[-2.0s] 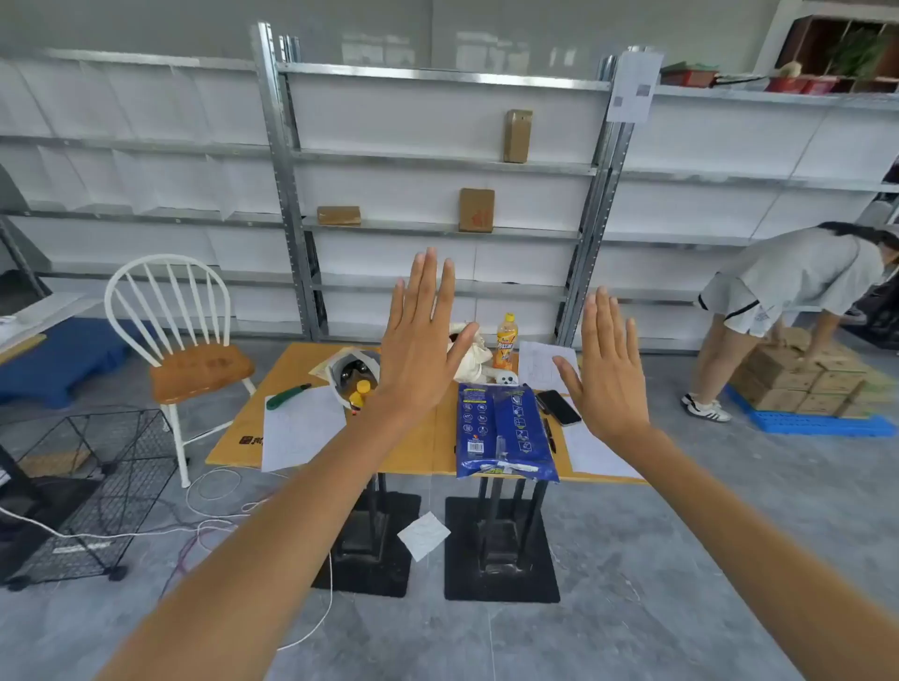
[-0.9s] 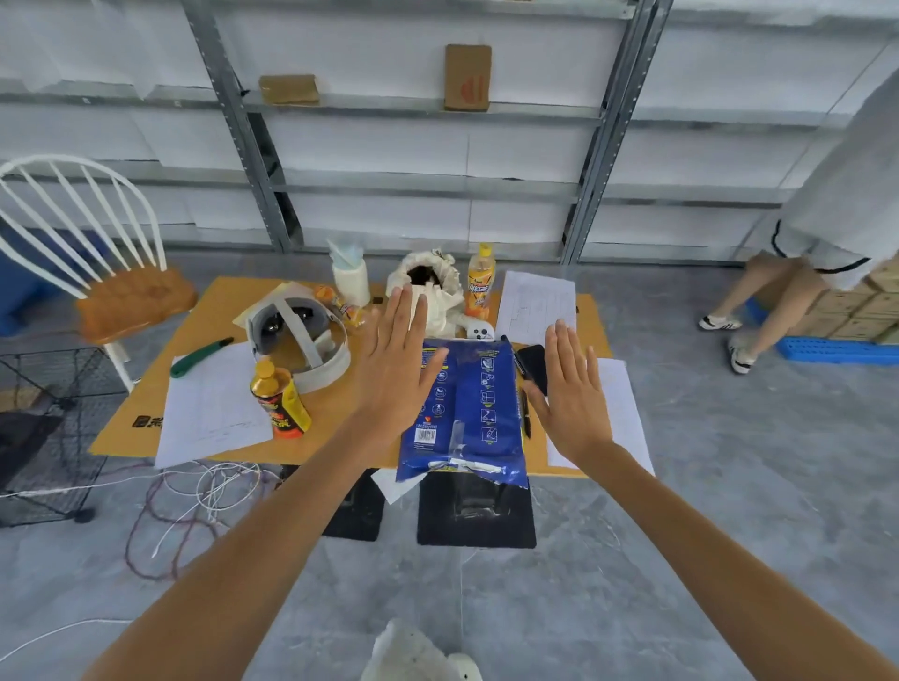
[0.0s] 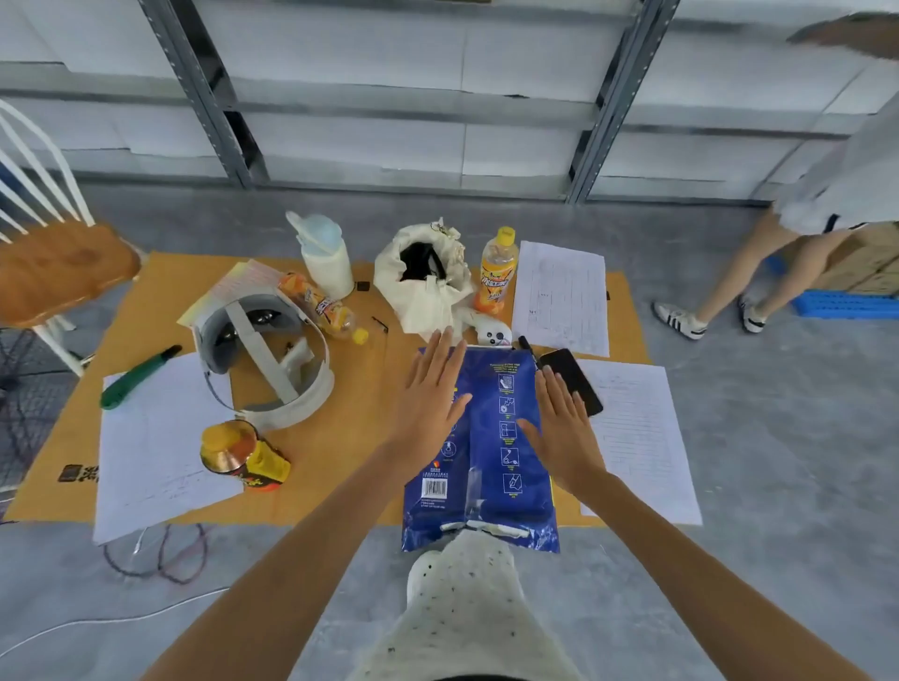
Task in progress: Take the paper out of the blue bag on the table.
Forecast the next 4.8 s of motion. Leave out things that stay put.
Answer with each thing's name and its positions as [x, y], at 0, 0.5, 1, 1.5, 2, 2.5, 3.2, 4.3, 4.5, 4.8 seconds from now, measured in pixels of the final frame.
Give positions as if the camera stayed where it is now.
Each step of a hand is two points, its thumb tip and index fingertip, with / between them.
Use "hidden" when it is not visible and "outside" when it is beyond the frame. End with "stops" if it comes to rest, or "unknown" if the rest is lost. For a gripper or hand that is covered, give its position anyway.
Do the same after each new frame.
blue paper packaging bag: [482, 447] [482, 447] [482, 447] [482, 447] [482, 447] [476, 440] [471, 430] [471, 413] stops
left hand: [465, 388]/[458, 338] [476, 462]/[474, 441] [468, 455]/[462, 454] [455, 521]/[454, 522] [462, 623]/[460, 617] [430, 622]/[436, 631] [455, 549]/[437, 478] [430, 514]/[443, 499] [435, 551]/[447, 505] [434, 549]/[450, 508]
right hand: [519, 414]/[540, 370] [511, 452]/[516, 421] [513, 458]/[516, 422] [527, 473]/[522, 439] [523, 495]/[522, 461] [523, 535]/[525, 505] [570, 504]/[575, 512] [525, 513]/[519, 493] [523, 521]/[517, 492] [517, 517]/[512, 484]

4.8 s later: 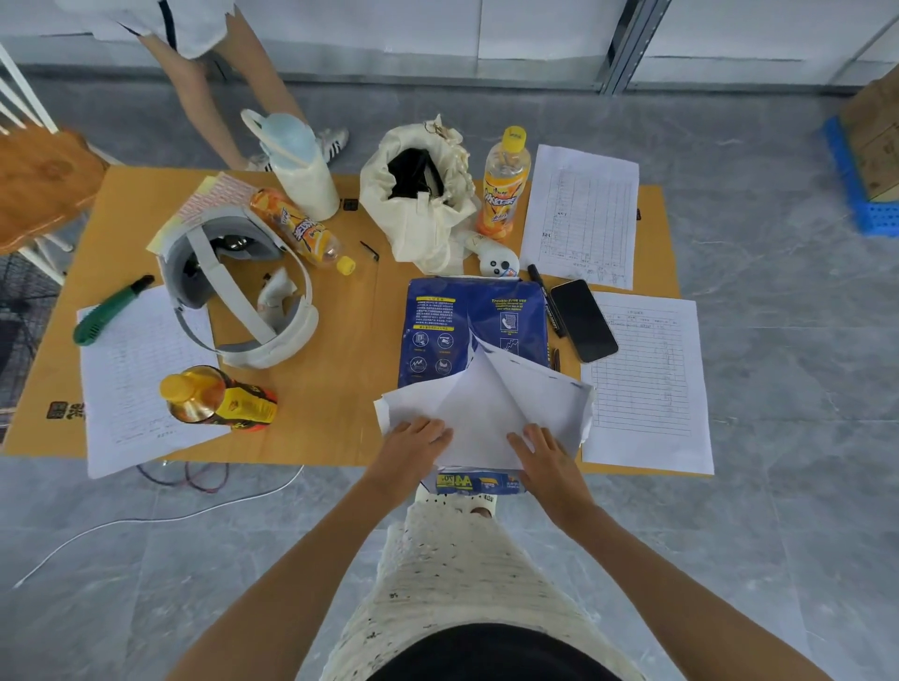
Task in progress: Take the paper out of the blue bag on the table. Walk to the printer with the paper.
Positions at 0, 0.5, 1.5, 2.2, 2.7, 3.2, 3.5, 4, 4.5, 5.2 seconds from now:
blue paper packaging bag: [462, 362] [462, 351] [497, 485] [497, 485] [497, 485] [497, 485] [497, 485] hidden hidden hidden
stack of blank white paper: [480, 421] [478, 417] [514, 260] [554, 73] [522, 20] [386, 30] [100, 172] hidden hidden hidden
left hand: [423, 497]/[441, 456] [433, 478]/[442, 468] [424, 128]/[426, 124] outside [432, 119]/[430, 107] [332, 105]/outside [81, 236]/outside unknown
right hand: [513, 466]/[509, 432] [521, 476]/[520, 451] [562, 315]/[559, 301] [649, 121]/[637, 111] [628, 70]/[608, 51] [509, 46]/outside [279, 124]/outside unknown

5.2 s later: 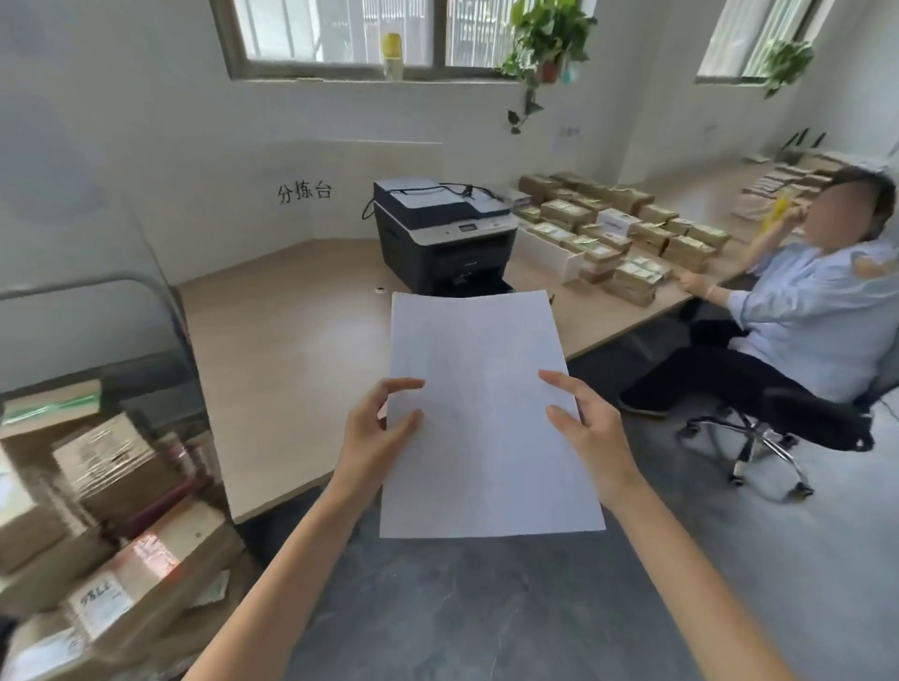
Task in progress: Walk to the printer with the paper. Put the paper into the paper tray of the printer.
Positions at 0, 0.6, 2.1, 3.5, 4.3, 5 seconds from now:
stack of blank white paper: [483, 413] [401, 296] [380, 261] [392, 276] [370, 258] [377, 251]
left hand: [418, 410]/[423, 384] [365, 284]/[368, 281] [354, 273]/[356, 274] [374, 283]/[374, 284] [347, 269]/[349, 267] [329, 243]/[337, 251]
right hand: [545, 405]/[537, 375] [443, 290]/[441, 261] [388, 255]/[390, 255] [407, 269]/[404, 267] [410, 264]/[410, 268] [409, 242]/[402, 244]

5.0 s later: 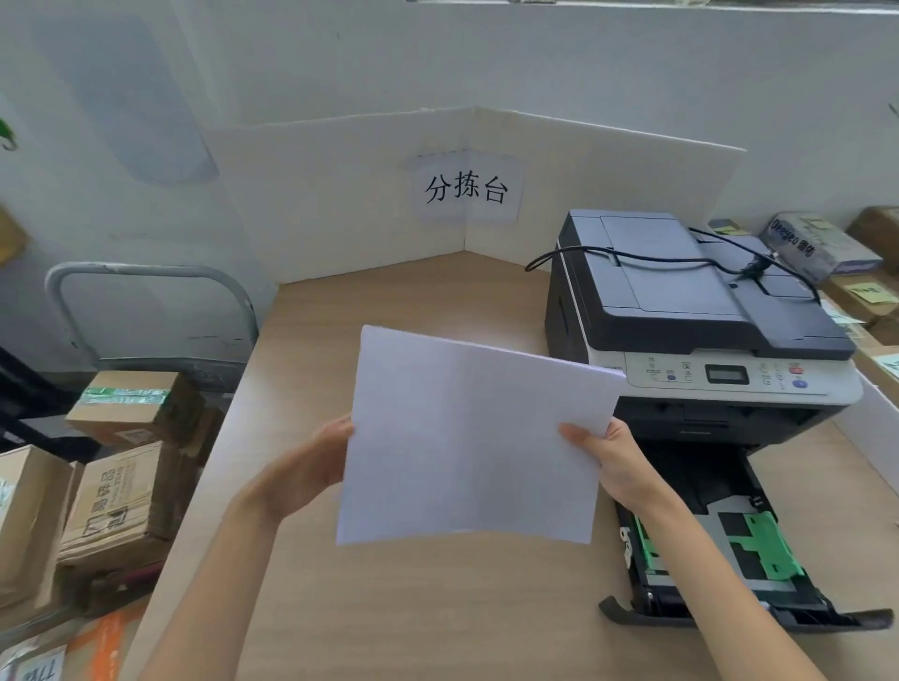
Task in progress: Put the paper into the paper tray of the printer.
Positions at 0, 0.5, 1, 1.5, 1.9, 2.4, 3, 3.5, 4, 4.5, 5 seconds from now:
stack of blank white paper: [478, 440] [496, 444] [499, 481] [491, 478] [473, 441] [467, 391] [436, 434] [529, 514] outside [871, 658] [799, 586]
left hand: [368, 420]/[395, 414] [410, 449]/[412, 465] [428, 491]/[435, 480] [425, 479]/[424, 482] [396, 417]/[401, 408] [427, 412]/[446, 398] [389, 451]/[389, 427] [457, 472]/[472, 470] [701, 630]/[734, 652] [741, 609]/[758, 636] [699, 552]/[714, 569]
right hand: [564, 426]/[549, 417] [557, 443]/[551, 437] [559, 485]/[552, 476] [553, 464]/[546, 445] [549, 435]/[537, 417] [527, 438]/[525, 411] [548, 432]/[519, 425] [618, 520]/[599, 496] outside outside [868, 601]/[844, 585]

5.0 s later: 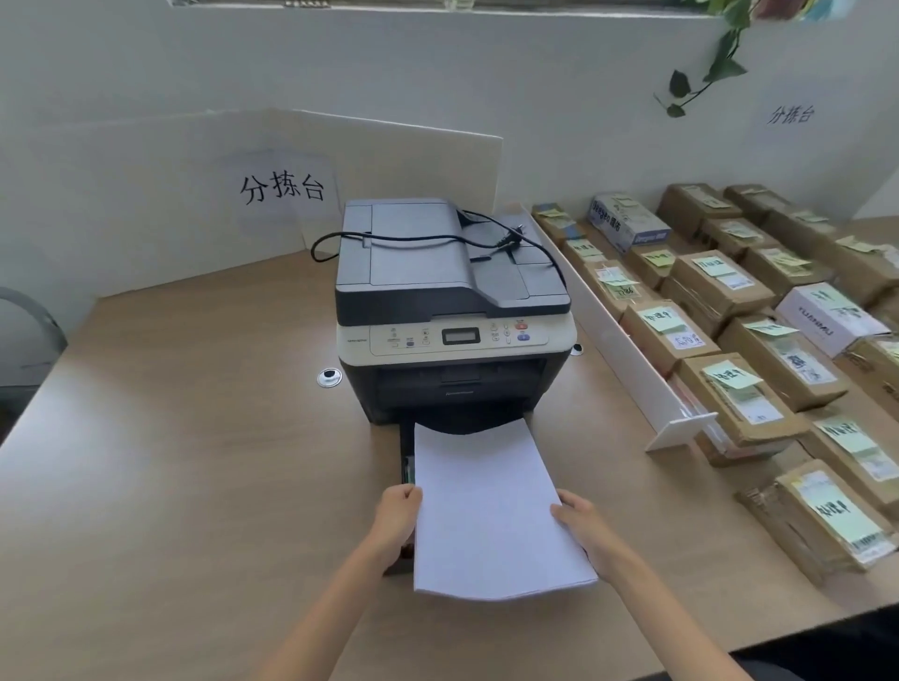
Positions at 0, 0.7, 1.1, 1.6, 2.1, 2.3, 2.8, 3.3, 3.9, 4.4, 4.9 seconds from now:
stack of blank white paper: [492, 510] [488, 481] [483, 475] [477, 480] [478, 478] [475, 477] [470, 470] [470, 468] stops
left hand: [416, 495]/[410, 506] [426, 467]/[439, 479] [424, 457]/[431, 475] [413, 471]/[419, 482] [415, 466]/[425, 476] [412, 458]/[417, 457] [411, 446]/[415, 449] [424, 448]/[411, 441] [418, 495]/[420, 472] [400, 518]/[404, 486] [391, 533]/[406, 491]
right hand: [550, 513]/[532, 503] [541, 477]/[522, 471] [535, 467]/[522, 461] [530, 478]/[517, 464] [532, 473]/[521, 460] [529, 468]/[524, 455] [519, 456]/[512, 444] [512, 450]/[515, 441] [538, 477]/[535, 460] [549, 502]/[545, 479] [543, 505]/[544, 479]

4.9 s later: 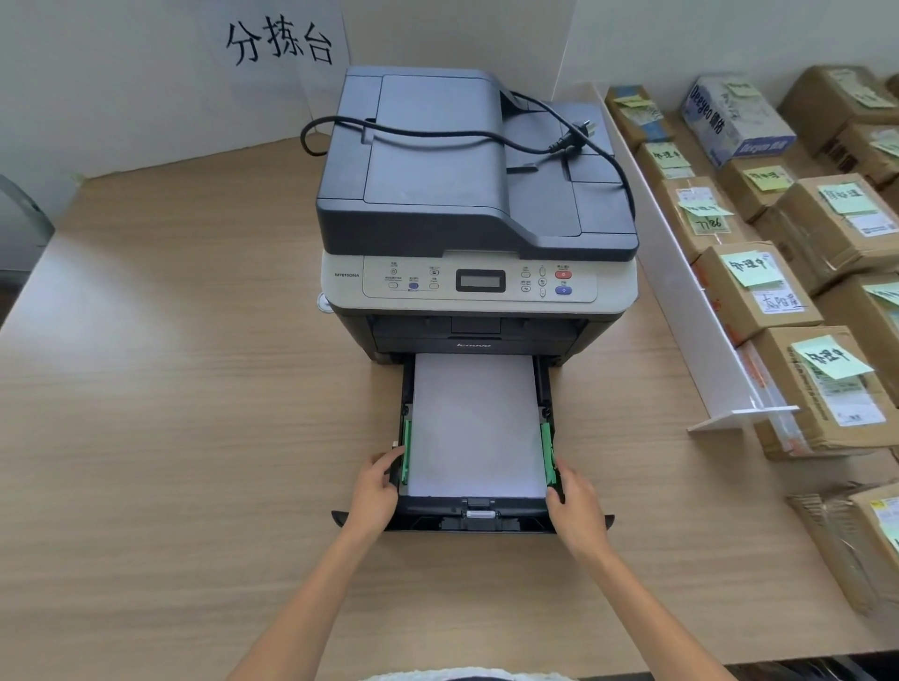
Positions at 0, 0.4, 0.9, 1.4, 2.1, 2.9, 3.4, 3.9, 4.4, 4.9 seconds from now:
stack of blank white paper: [476, 424] [476, 424] [476, 424] [476, 424] [476, 424] [477, 404] [475, 381] [474, 365] hidden hidden
black printer paper tray: [476, 449] [476, 449] [476, 449] [476, 449] [476, 452] [477, 428] [475, 396] [474, 376] [473, 367] [472, 367]
left hand: [378, 494]/[401, 448] [378, 485]/[401, 447] [384, 495]/[402, 447] [385, 485]/[401, 444] [352, 510]/[359, 517] [359, 473]/[373, 483] [360, 416]/[359, 420] [378, 403]/[327, 349] [389, 388]/[371, 341] [389, 387]/[372, 345]
right hand: [553, 487]/[559, 455] [556, 499]/[556, 456] [556, 503]/[552, 460] [563, 497]/[556, 460] [607, 517]/[593, 533] [607, 472]/[588, 492] [596, 415]/[580, 442] [560, 406]/[600, 363] [551, 384]/[571, 337] [548, 382]/[571, 346]

